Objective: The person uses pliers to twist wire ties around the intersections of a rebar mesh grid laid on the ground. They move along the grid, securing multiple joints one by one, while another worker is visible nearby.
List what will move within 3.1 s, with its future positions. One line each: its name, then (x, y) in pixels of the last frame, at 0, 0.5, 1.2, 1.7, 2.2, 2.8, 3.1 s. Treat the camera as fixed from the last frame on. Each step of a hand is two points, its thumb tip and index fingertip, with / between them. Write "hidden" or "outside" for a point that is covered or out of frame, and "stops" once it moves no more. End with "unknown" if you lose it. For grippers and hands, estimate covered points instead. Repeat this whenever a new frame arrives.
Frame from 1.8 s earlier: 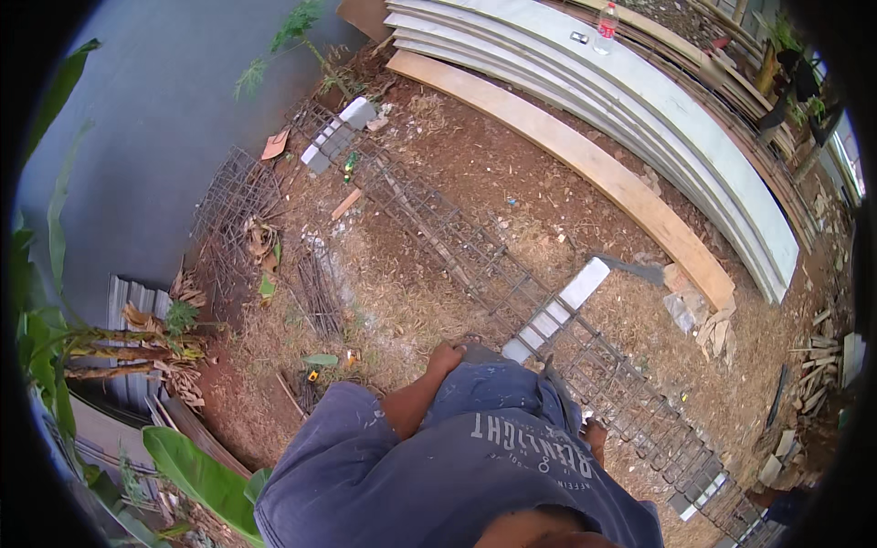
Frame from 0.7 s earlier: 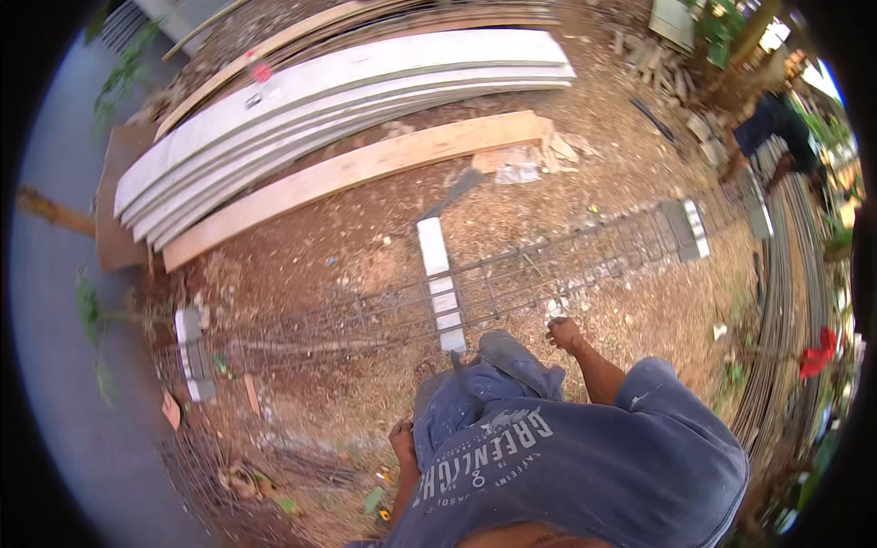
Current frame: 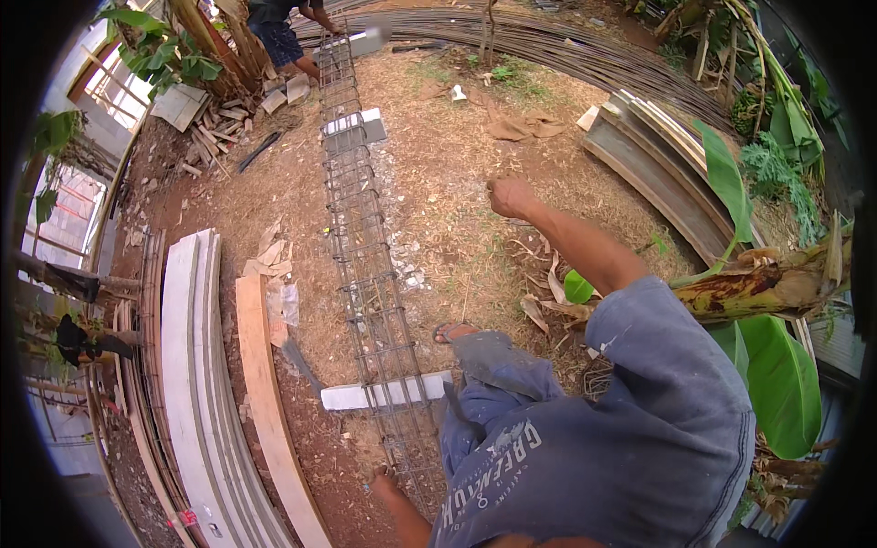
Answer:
left hand: (379, 467)/(378, 464) (420, 457)/(420, 455) (412, 457)/(414, 455) (440, 474)/(441, 474) (444, 465)/(444, 463) (488, 471)/(486, 471) (482, 471)/(482, 472)
right hand: (497, 199)/(498, 196) (551, 303)/(553, 299) (522, 321)/(522, 319) (507, 325)/(514, 326) (486, 294)/(487, 297) (453, 306)/(455, 305) (444, 307)/(445, 307)

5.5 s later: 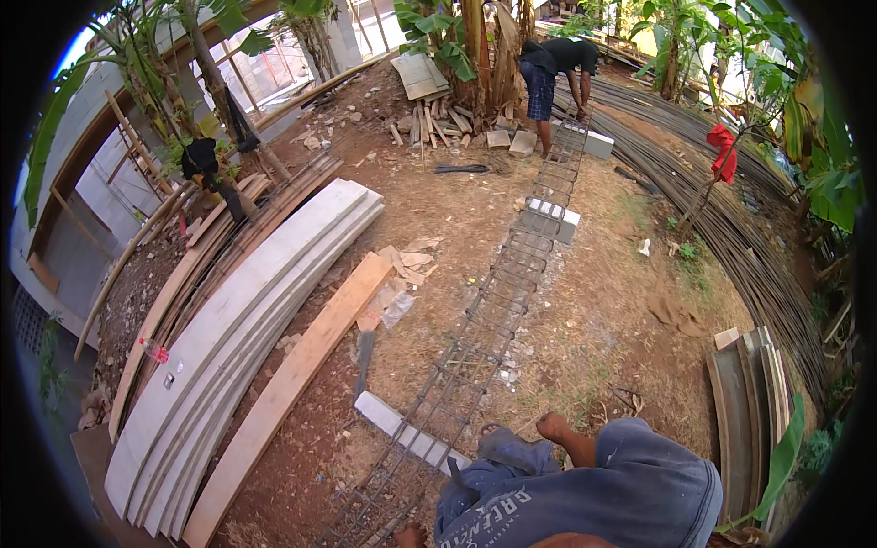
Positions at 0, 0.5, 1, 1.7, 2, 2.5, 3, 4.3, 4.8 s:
right hand: (538, 425)/(541, 427) (532, 425)/(537, 426) (537, 422)/(540, 423) (532, 417)/(534, 420) (533, 419)/(532, 420) (522, 415)/(525, 415) (520, 404)/(522, 404) (514, 411)/(518, 414) (532, 411)/(535, 411)

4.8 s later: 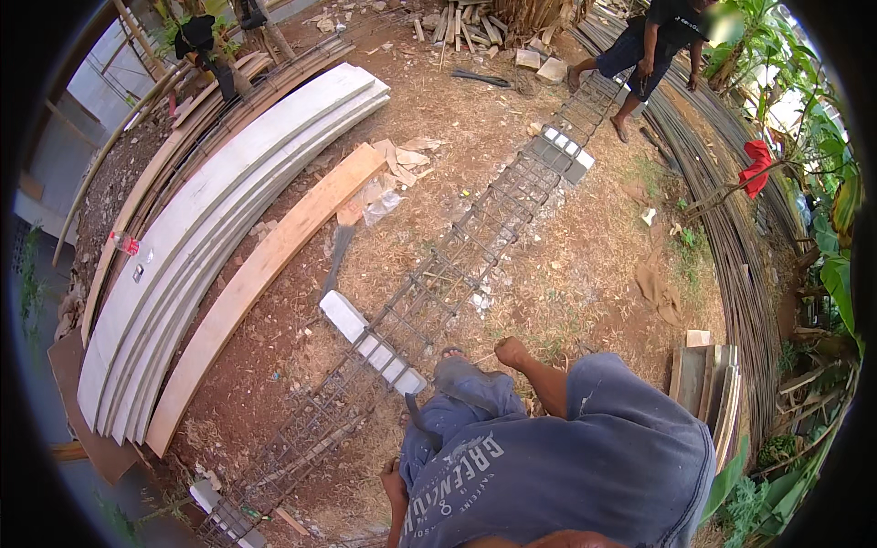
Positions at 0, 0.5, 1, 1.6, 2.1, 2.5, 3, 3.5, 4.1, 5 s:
left hand: (397, 461)/(400, 460) (410, 468)/(409, 466) (417, 477)/(418, 475) (421, 479)/(421, 476) (431, 495)/(432, 493) (411, 531)/(411, 527) (452, 526)/(450, 522) outside outside (254, 545)/(259, 544)
right hand: (496, 351)/(498, 352) (493, 346)/(494, 347) (478, 344)/(480, 344) (491, 343)/(493, 345) (436, 336)/(441, 338) (429, 398)/(435, 397) (369, 404)/(373, 402) (312, 465)/(318, 461) (297, 472)/(304, 468) (345, 538)/(353, 537)

